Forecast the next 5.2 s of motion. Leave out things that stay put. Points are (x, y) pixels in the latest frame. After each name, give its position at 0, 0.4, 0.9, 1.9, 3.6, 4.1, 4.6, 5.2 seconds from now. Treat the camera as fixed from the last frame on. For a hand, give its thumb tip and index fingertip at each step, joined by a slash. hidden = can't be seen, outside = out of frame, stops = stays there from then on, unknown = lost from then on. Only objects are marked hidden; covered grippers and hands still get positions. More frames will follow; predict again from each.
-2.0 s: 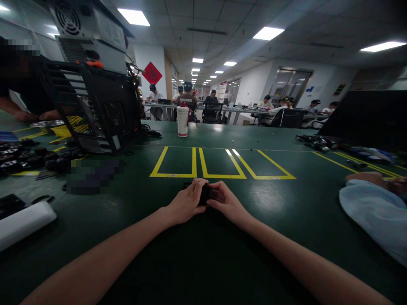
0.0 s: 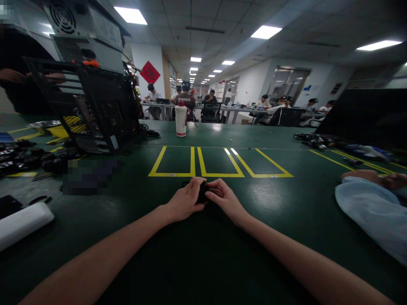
small black camera body: (201, 193) (201, 193) (201, 193) (198, 190) outside (88, 271) (81, 245) (197, 181)
small black lens: (209, 189) (209, 192) (209, 192) (210, 190) (218, 301) (267, 283) (249, 273) (205, 183)
left hand: (204, 204)/(208, 182) (203, 205)/(208, 182) (204, 205)/(208, 182) (204, 200)/(204, 183) outside/(117, 278) unknown
right hand: (208, 194)/(209, 187) (207, 201)/(209, 189) (207, 201)/(209, 188) (208, 197)/(208, 182) outside/(196, 263) (257, 283)/(247, 258) (245, 278)/(234, 260) (201, 179)/(200, 179)

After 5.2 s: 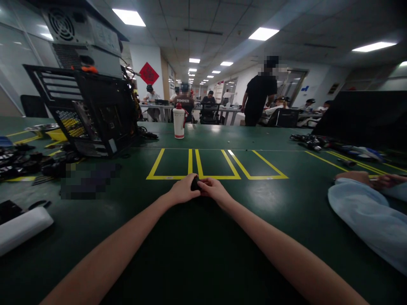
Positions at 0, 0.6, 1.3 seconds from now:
small black camera body: (194, 184) (194, 193) (195, 191)
left hand: (200, 191)/(199, 176) (199, 202)/(201, 179) (199, 200)/(200, 180)
right hand: (198, 182)/(197, 182) (200, 192)/(198, 186) (200, 189)/(198, 183)

